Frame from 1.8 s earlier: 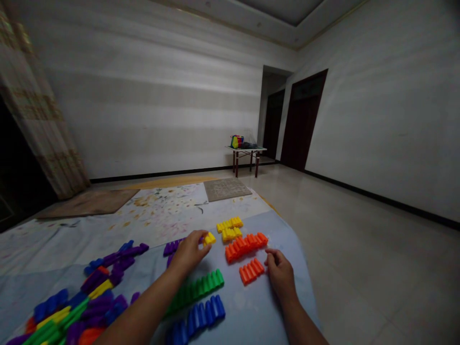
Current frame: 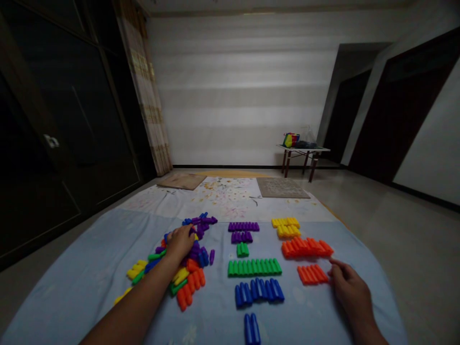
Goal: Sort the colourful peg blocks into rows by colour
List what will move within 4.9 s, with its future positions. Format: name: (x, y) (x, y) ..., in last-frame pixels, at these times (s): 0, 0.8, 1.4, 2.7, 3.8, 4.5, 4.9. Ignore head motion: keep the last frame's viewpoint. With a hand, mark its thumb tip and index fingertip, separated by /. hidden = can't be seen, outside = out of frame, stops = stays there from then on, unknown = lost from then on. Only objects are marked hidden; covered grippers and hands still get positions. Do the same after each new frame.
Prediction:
left hand: (194, 233)/(194, 226) (194, 238)/(196, 226) (202, 244)/(207, 237) (222, 242)/(222, 234) (214, 262)/(218, 255) (220, 273)/(227, 264) (225, 280)/(231, 275)

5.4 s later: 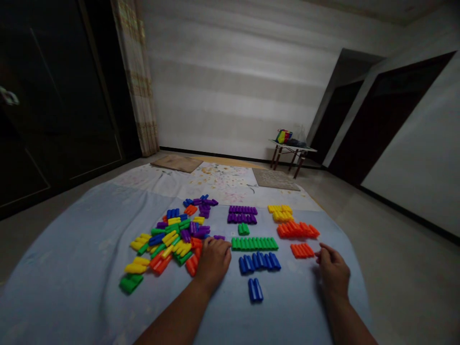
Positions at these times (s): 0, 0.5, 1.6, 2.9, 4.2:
left hand: (229, 249)/(234, 247) (216, 241)/(217, 231) (174, 235)/(176, 227) (202, 230)/(201, 224) (256, 242)/(258, 226)
right hand: (322, 248)/(320, 244) (317, 250)/(316, 245) (313, 249)/(310, 244) (313, 247)/(308, 242) (312, 244)/(306, 240)

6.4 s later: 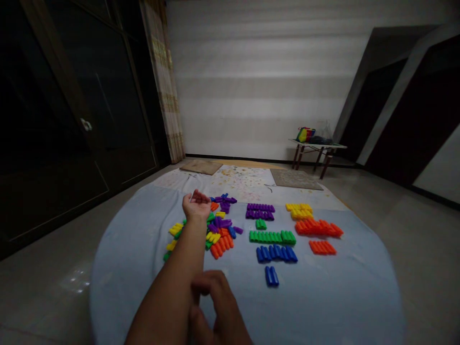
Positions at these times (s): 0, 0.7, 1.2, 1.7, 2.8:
green peg block: (208, 244) (208, 244) (208, 244) (209, 239) (238, 241)

